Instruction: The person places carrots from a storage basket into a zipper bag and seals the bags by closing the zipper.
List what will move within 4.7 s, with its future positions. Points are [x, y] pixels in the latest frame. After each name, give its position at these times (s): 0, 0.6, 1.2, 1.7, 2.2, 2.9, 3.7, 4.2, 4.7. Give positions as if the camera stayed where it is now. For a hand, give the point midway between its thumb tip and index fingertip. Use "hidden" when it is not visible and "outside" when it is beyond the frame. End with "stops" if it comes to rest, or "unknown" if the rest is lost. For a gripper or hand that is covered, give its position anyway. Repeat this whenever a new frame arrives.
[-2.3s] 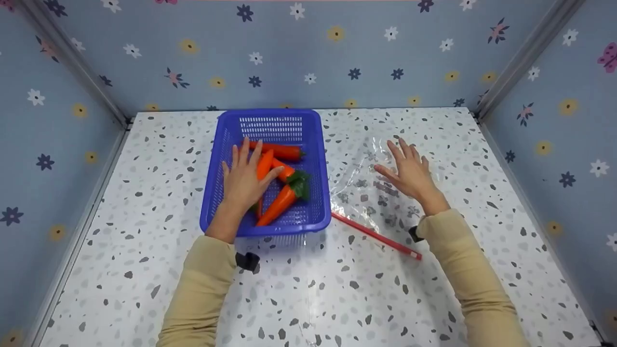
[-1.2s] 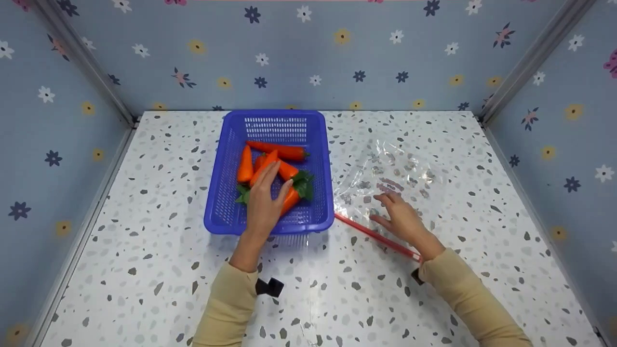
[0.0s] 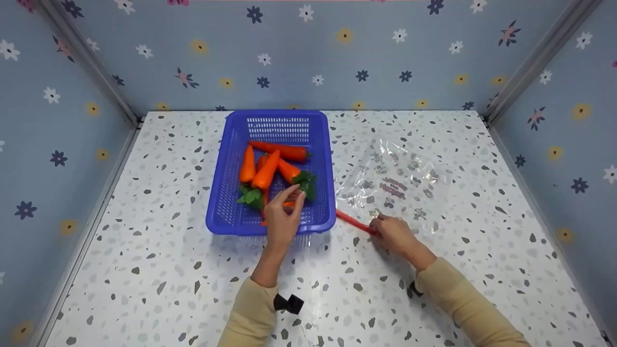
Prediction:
clear zipper bag with red seal: [389, 191] [391, 191] [393, 195] [379, 197] [375, 189] [364, 188] stops
left hand: [296, 186] [307, 189] [323, 192] [339, 195] [349, 188] [331, 182] [322, 182] [335, 177] [327, 176]
right hand: [363, 230] [370, 220] [370, 208] [356, 200] [352, 188] [361, 180] [386, 168] [382, 165] [380, 164]

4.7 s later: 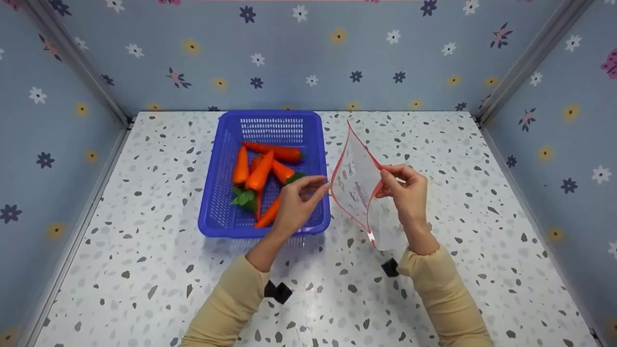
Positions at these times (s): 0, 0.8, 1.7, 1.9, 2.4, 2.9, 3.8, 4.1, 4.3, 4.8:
orange carrot with thin green stalks: [271, 211] [271, 211] [279, 205] [279, 205] [280, 203] [283, 198] [284, 187] [286, 181] [288, 179] [306, 176]
left hand: [320, 178] [284, 183] [280, 193] [279, 195] [279, 195] [281, 195] [278, 189] [280, 182] [283, 180] [303, 179]
right hand: [374, 166] [376, 168] [373, 170] [372, 170] [371, 171] [371, 171] [375, 167] [373, 161] [371, 158] [367, 153]

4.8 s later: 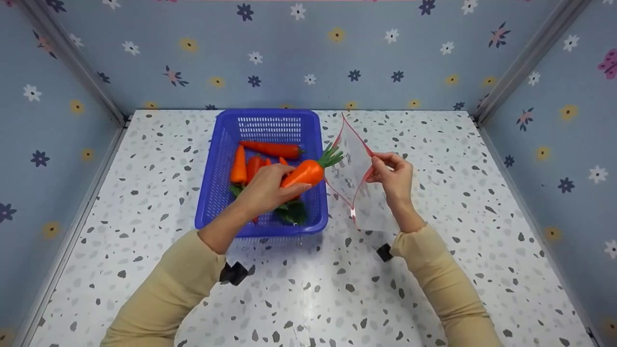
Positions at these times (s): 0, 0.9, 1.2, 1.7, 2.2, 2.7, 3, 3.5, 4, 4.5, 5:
orange carrot with thin green stalks: [303, 175] [331, 169] [332, 168] [331, 179] [353, 189] [357, 188] [356, 189] [354, 193] stops
left hand: [300, 178] [323, 173] [323, 170] [326, 157] [314, 142] [283, 148] [270, 161] [265, 182] [267, 186] stops
right hand: [364, 152] [359, 152] [360, 150] [362, 149] [378, 140] [388, 136] [392, 136] stops

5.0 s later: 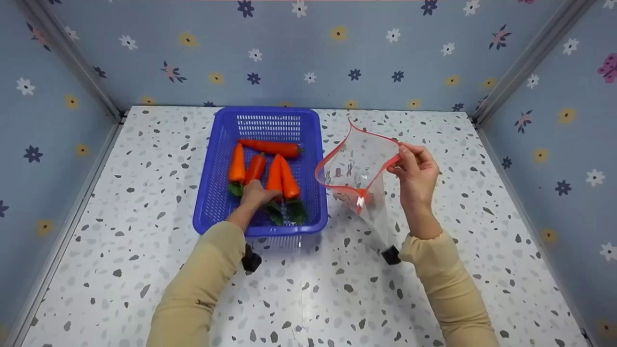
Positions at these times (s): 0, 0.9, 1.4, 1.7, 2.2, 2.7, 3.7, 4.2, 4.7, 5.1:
orange carrot with leafy top: [275, 175] [285, 155] [316, 149] [346, 150] [359, 155] [362, 159] [360, 186] [367, 182] [365, 182] [362, 180]
left hand: [267, 188] [264, 169] [275, 166] [287, 167] [304, 165] [321, 162] [347, 152] [324, 129] [294, 125] [282, 139]

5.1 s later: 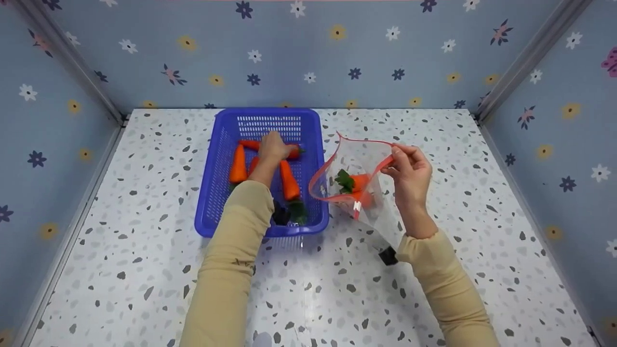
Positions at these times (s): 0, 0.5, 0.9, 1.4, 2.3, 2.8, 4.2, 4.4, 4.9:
orange carrot with leafy top: [289, 181] [289, 181] [289, 181] [290, 179] [292, 173] [293, 163] hidden hidden [354, 189]
left hand: [283, 140] [283, 163] [285, 173] [288, 180] [288, 175] [282, 161] [299, 174] [305, 179] [321, 182]

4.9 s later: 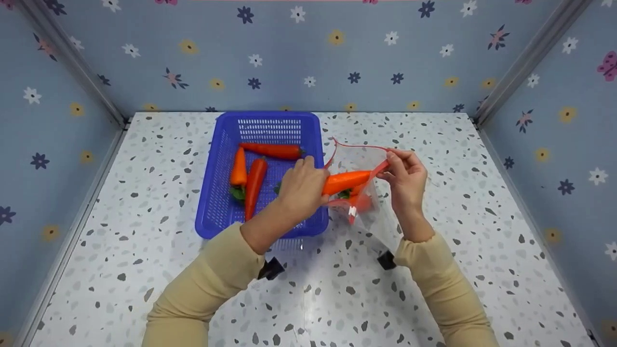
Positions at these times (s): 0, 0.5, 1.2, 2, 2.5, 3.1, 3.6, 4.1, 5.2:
orange carrot with leafy top: [345, 181] [357, 174] [355, 181] stops
dark red-orange carrot: [255, 186] [255, 186] [255, 186] [255, 186] [255, 186] [255, 186] [255, 173] [256, 174] [257, 168]
left hand: [320, 184] [334, 174] [347, 161] [292, 168] [260, 177] [250, 184] [249, 188] [246, 189] [246, 175]

